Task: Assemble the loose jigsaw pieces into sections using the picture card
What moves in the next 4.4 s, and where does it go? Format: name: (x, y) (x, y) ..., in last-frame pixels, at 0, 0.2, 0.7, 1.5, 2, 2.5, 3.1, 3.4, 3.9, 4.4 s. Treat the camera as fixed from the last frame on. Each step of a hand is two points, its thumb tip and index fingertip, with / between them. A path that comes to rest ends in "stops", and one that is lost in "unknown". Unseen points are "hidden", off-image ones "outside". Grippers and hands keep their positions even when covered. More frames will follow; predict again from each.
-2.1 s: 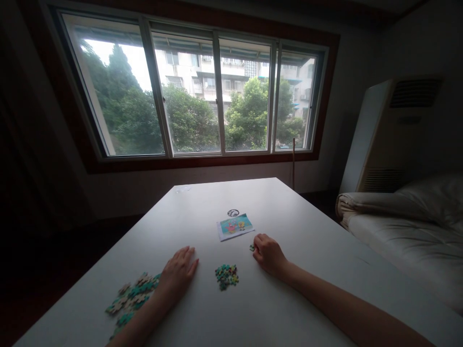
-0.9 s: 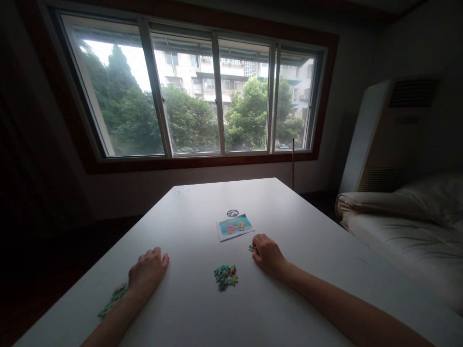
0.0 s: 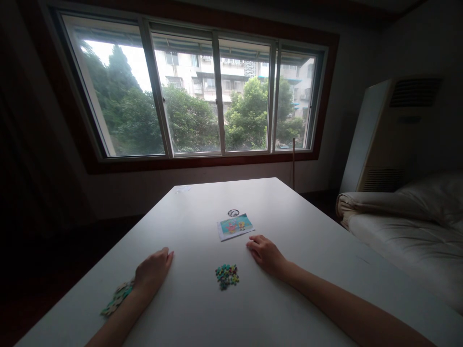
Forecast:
small tan-backed jigsaw piece: hidden hidden hidden hidden hidden hidden (156, 260) (158, 258) (178, 265) (214, 284)
left hand: (171, 253)/(167, 261) (170, 253)/(166, 261) (170, 253)/(167, 261) (166, 262)/(163, 263) (146, 286)/(158, 271) unknown
right hand: (254, 251)/(246, 248) (256, 249)/(246, 247) (258, 247)/(249, 245) (253, 248)/(249, 246) (253, 249)/(250, 247) (254, 249)/(250, 248) (254, 250)/(250, 248) (254, 250)/(250, 247) (255, 249)/(249, 246) (235, 273)/(233, 267)

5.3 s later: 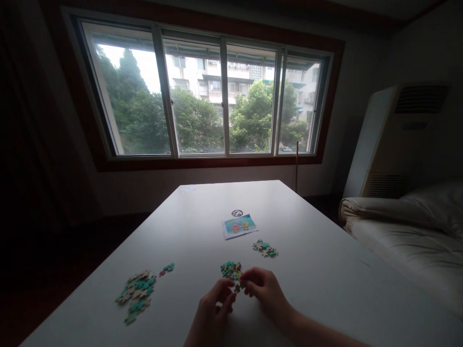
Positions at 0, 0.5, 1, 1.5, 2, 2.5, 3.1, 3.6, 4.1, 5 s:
left hand: (237, 294)/(233, 292) (237, 293)/(235, 295) (236, 300)/(236, 296) (235, 296)/(234, 306) (236, 298)/(235, 300) (233, 292)/(231, 288) (202, 274)/(201, 254) (191, 274)/(190, 263) (184, 270)/(188, 259) (184, 273)/(193, 271)
right hand: (242, 284)/(240, 282) (238, 292)/(238, 291) (236, 294)/(242, 292) (235, 297)/(239, 296) (238, 297)/(241, 297) (244, 299)/(236, 301) (234, 315)/(230, 281) (238, 313)/(234, 280) (240, 315)/(232, 293) (237, 320)/(230, 301)

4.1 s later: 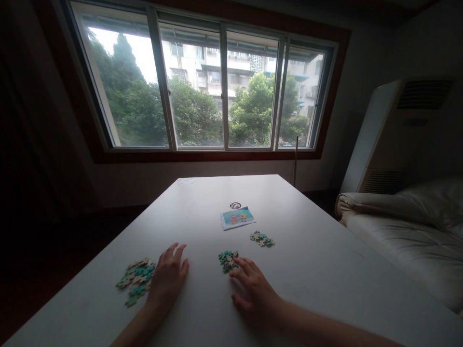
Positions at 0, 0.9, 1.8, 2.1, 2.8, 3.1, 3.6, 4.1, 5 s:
heap of teal and tan jigsaw pieces: (137, 279) (137, 279) (137, 279) (137, 279) (138, 277) hidden hidden hidden (154, 278)
small green jigsaw piece: hidden hidden hidden hidden (179, 264) hidden hidden hidden (230, 287)
left hand: (183, 258)/(186, 248) (182, 260)/(191, 259) (188, 258)/(183, 244) (188, 259)/(183, 247) (170, 254)/(158, 248) (178, 259)/(171, 250) (172, 255)/(175, 253) (170, 256)/(173, 252) (228, 292)/(229, 290)
right hand: (236, 299)/(229, 279) (233, 303)/(227, 286) (234, 303)/(227, 288) (234, 303)/(228, 288) (234, 303)/(228, 288) (234, 303)/(227, 288) (234, 304)/(227, 288) (234, 303)/(227, 288) (235, 288)/(237, 294)

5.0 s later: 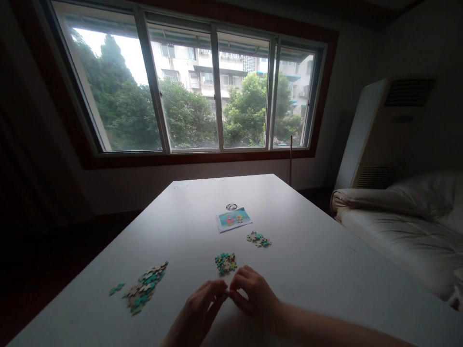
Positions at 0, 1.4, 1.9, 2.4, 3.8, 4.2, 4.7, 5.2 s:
small green jigsaw piece: (227, 291) (230, 297) (230, 297) (228, 300) (229, 294) (230, 293) (237, 281) (247, 258)
left hand: (224, 297)/(225, 294) (228, 303)/(225, 308) (228, 302)/(227, 304) (226, 303)/(234, 288) (225, 299)/(231, 292) (226, 302)/(231, 298) (212, 282)/(215, 267) (181, 267)/(182, 258)
right hand: (231, 292)/(233, 298) (236, 292)/(239, 299) (236, 294)/(238, 299) (230, 291)/(238, 301) (233, 293)/(238, 300) (229, 297)/(233, 300) (239, 278)/(240, 283) (247, 252)/(250, 255)

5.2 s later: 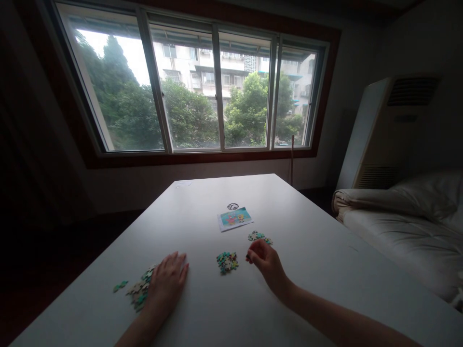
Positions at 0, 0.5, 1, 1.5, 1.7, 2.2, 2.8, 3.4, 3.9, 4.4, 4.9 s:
small green jigsaw piece: (249, 257) (258, 242) hidden hidden hidden hidden hidden hidden hidden hidden hidden
left hand: (184, 265)/(185, 256) (171, 266)/(180, 258) (168, 268)/(183, 260) (180, 261)/(188, 260) (183, 263)/(192, 262) (198, 274)/(214, 276) (217, 291)/(230, 286) (230, 306)/(238, 301) (228, 307)/(238, 299) unknown
right hand: (249, 251)/(252, 254) (263, 243)/(259, 245) (264, 246)/(258, 246) (262, 244)/(257, 239) (262, 245)/(256, 240) (248, 260)/(243, 255) (242, 288)/(232, 281) (233, 296)/(229, 291) (233, 295)/(230, 290) (234, 298)/(233, 301) (237, 293)/(237, 299)

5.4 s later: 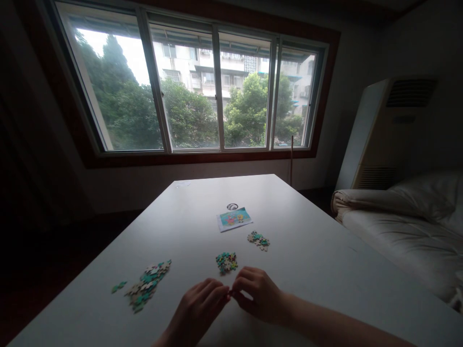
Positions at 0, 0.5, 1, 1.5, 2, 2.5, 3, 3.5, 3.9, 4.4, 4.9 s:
left hand: (227, 296)/(230, 296) (227, 298)/(231, 296) (227, 299)/(229, 298) (226, 298)/(229, 297) (227, 298)/(231, 295) (226, 299)/(232, 290) (226, 297)/(231, 289) stops
right hand: (235, 294)/(235, 300) (237, 295)/(236, 301) (238, 293)/(237, 299) (235, 296)/(236, 300) (239, 293)/(239, 298) (240, 293)/(238, 298) (237, 294)/(236, 296) (237, 297)/(233, 292) (239, 298)/(234, 291) (238, 297)/(232, 290) (237, 299)/(230, 291)

